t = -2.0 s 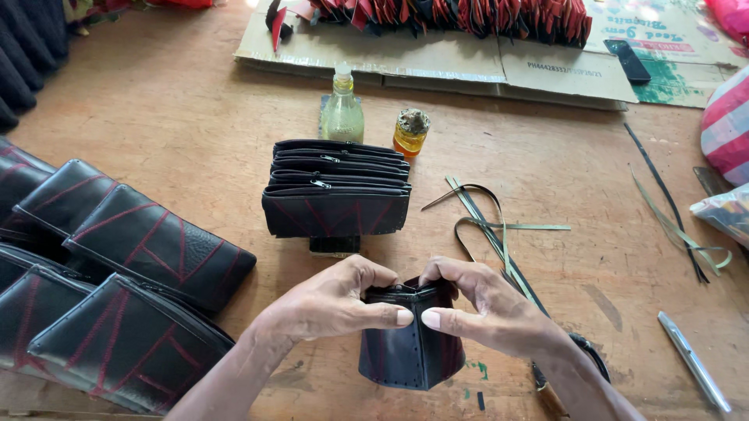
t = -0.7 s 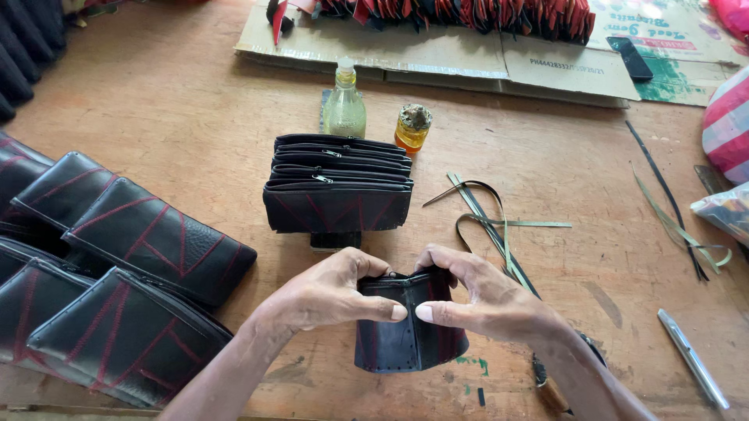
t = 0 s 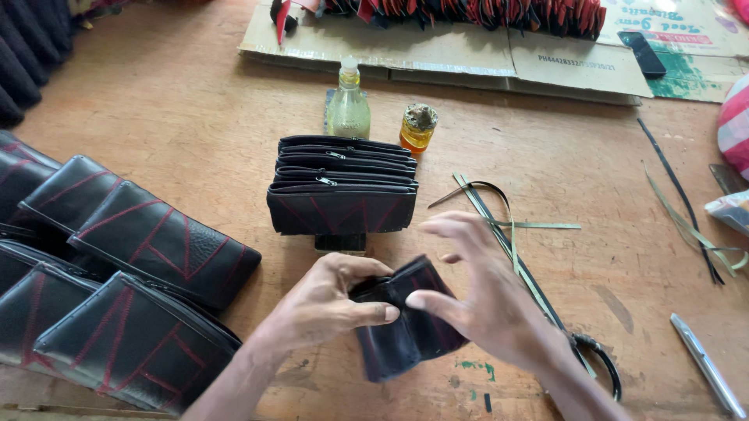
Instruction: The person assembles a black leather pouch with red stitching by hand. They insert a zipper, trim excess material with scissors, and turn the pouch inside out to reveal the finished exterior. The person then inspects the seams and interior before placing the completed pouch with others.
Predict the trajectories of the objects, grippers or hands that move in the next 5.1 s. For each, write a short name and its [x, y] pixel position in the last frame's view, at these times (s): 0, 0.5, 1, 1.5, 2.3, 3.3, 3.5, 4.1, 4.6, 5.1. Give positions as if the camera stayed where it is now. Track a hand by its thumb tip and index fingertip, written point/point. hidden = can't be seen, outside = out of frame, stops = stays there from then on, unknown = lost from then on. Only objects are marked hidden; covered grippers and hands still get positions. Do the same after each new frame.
black leather pouch with red stitching and orange lining: [410, 322] [418, 292] [420, 295] [421, 347] [418, 347] [420, 365] stops
left hand: [393, 316]/[398, 286] [404, 301]/[417, 286] [404, 322]/[398, 318] [431, 347]/[436, 320] [408, 319]/[416, 321] [419, 347]/[420, 345] [418, 343]/[419, 343] [420, 346]/[419, 345] [417, 349]/[411, 343] [421, 336]/[415, 333]
right hand: [418, 300]/[432, 244] [429, 326]/[432, 292] [438, 310]/[434, 297] [436, 343]/[439, 316] [440, 312]/[442, 320] [444, 346]/[461, 349] [445, 346]/[460, 348] [442, 343]/[468, 342] [443, 347]/[456, 344] [449, 336]/[442, 335]

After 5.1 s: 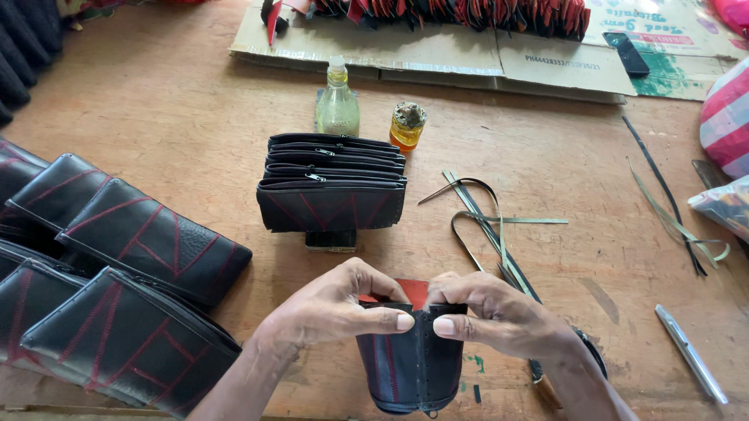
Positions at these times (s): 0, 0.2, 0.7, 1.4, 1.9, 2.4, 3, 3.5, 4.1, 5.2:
black leather pouch with red stitching and orange lining: [411, 353] [409, 349] [409, 350] [376, 306] [380, 307] [378, 297] [377, 292] [373, 296] [372, 301] [411, 352]
left hand: [409, 328]/[405, 326] [404, 326]/[405, 320] [411, 324]/[408, 326] [369, 322]/[385, 293] [396, 339]/[400, 319] [392, 362]/[399, 339] [394, 363]/[398, 338] [384, 362]/[384, 325] [392, 396]/[403, 379] outside/[378, 385]
right hand: [438, 328]/[432, 328] [434, 325]/[429, 328] [424, 317]/[434, 322] [422, 334]/[423, 298] [429, 352]/[434, 312] [437, 346]/[446, 321] [432, 339]/[447, 318] [431, 338]/[447, 317] [444, 296]/[434, 274] [430, 317]/[417, 306]

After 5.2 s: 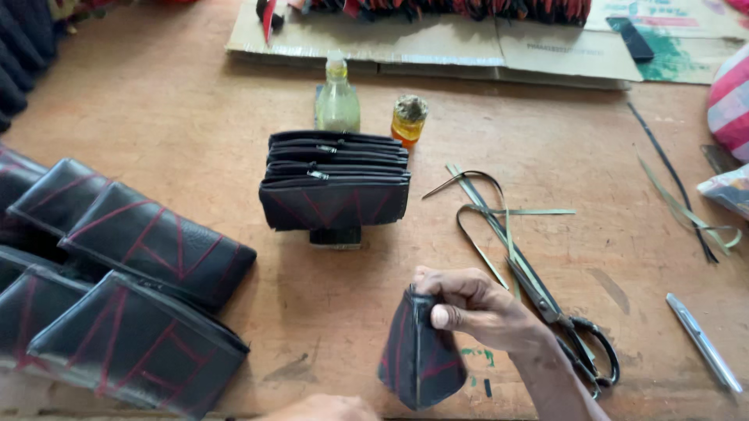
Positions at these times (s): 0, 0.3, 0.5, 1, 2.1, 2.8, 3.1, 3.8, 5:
black leather pouch with red stitching and orange lining: [420, 349] [404, 357] [418, 361] [420, 362] [422, 349] [405, 282] [415, 280] [415, 294] [398, 318]
left hand: [386, 419]/[387, 382] [417, 334]/[400, 304] [418, 343]/[414, 314] [421, 333]/[416, 330] [421, 329]/[431, 313] [391, 327]/[402, 307] [408, 322]/[418, 310] [405, 315]/[415, 291] [389, 316]/[394, 300]
right hand: [438, 312]/[425, 302] [431, 327]/[422, 317] [446, 333]/[439, 325] [448, 329]/[448, 332] [446, 328]/[432, 312] [440, 329]/[448, 266] [434, 312]/[450, 256] [428, 325]/[442, 275] [418, 315]/[411, 287]

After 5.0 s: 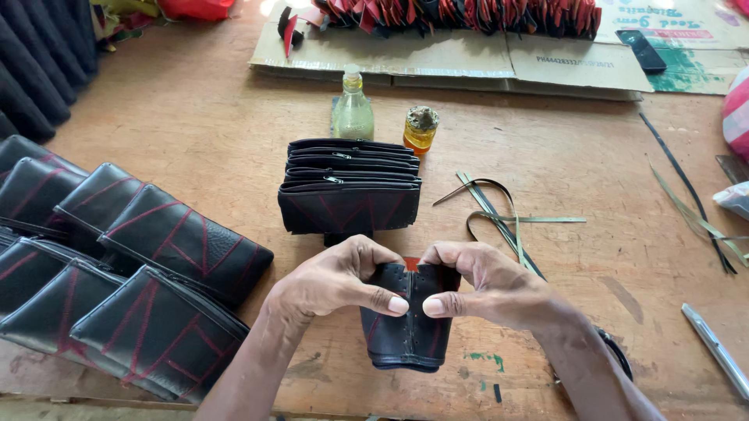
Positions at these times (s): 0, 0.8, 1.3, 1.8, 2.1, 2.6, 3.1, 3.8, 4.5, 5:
black leather pouch with red stitching and orange lining: [410, 318] [414, 319] [417, 324] [418, 335] [418, 340] [425, 343] [407, 337] [411, 348] [408, 349] [413, 345]
left hand: [401, 315]/[406, 300] [412, 306]/[426, 291] [415, 310]/[428, 295] [417, 319]/[419, 317] [418, 322]/[417, 324] [433, 345]/[416, 343] [360, 313]/[377, 290] [394, 294]/[401, 279] [399, 292]/[397, 274] [402, 295]/[399, 273]
right hand: [429, 315]/[422, 289] [435, 311]/[434, 289] [436, 311]/[431, 295] [433, 322]/[440, 315] [432, 329]/[444, 325] [460, 323]/[457, 319] [473, 349]/[455, 328] [417, 313]/[414, 291] [414, 311]/[418, 296] [417, 300]/[410, 275]

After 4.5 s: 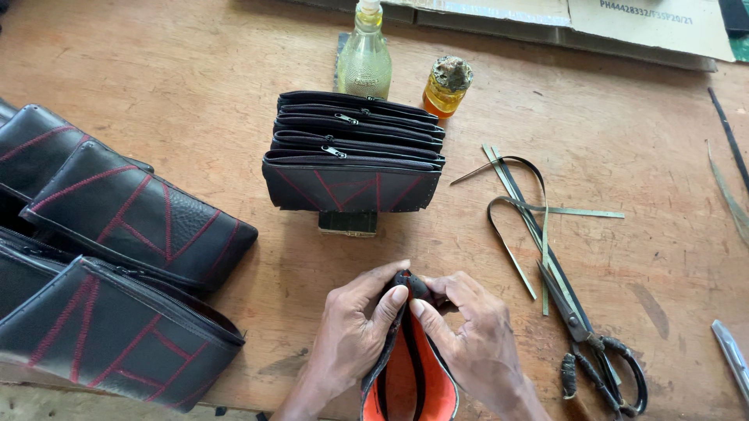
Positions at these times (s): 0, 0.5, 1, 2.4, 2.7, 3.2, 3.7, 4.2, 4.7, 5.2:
black leather pouch with red stitching and orange lining: [408, 353] [416, 352] [410, 351] [422, 357] [423, 361] [418, 357] [420, 362] [419, 363] [415, 361] [425, 360]
left hand: [404, 288]/[403, 262] [407, 291]/[405, 262] [399, 286]/[408, 264] [411, 293]/[415, 264] [413, 294]/[416, 264] [411, 290]/[414, 268] [411, 310]/[414, 266] [410, 307]/[410, 265] [410, 306]/[411, 266] [411, 342]/[410, 272]
right hand: [418, 307]/[424, 288] [424, 298]/[418, 266] [425, 287]/[415, 265] [437, 298]/[429, 274] [434, 301]/[433, 279] [426, 296]/[429, 279] [431, 315]/[427, 285] [426, 314]/[430, 290] [425, 312]/[430, 294] [444, 343]/[436, 294]

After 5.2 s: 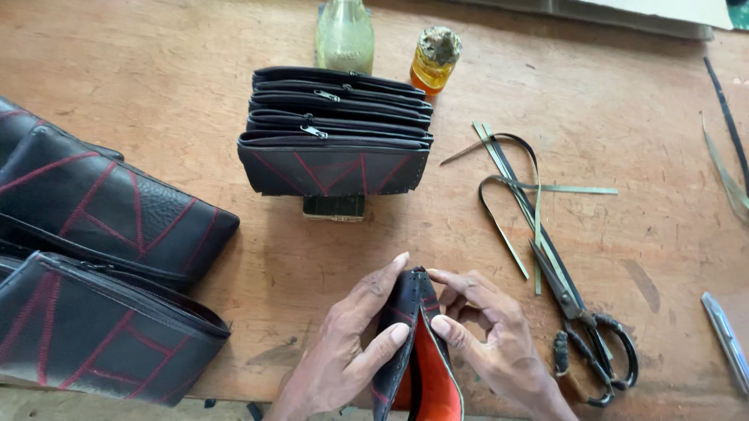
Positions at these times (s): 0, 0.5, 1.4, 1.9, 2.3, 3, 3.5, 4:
black leather pouch with red stitching and orange lining: [417, 345] [414, 350] [411, 351] [413, 349] [415, 350] [411, 346] [400, 342] [419, 345]
left hand: [401, 327]/[399, 256] [404, 327]/[399, 259] [408, 336]/[397, 257] [414, 339]/[400, 259] [411, 338]/[403, 256] [414, 329]/[406, 255] [401, 318]/[404, 247] [411, 318]/[413, 253]
right hand: [435, 326]/[427, 278] [433, 339]/[428, 281] [426, 335]/[429, 293] [423, 329]/[432, 296] [422, 319]/[434, 296] [430, 312]/[438, 298] [425, 314]/[437, 290] [428, 314]/[455, 307]

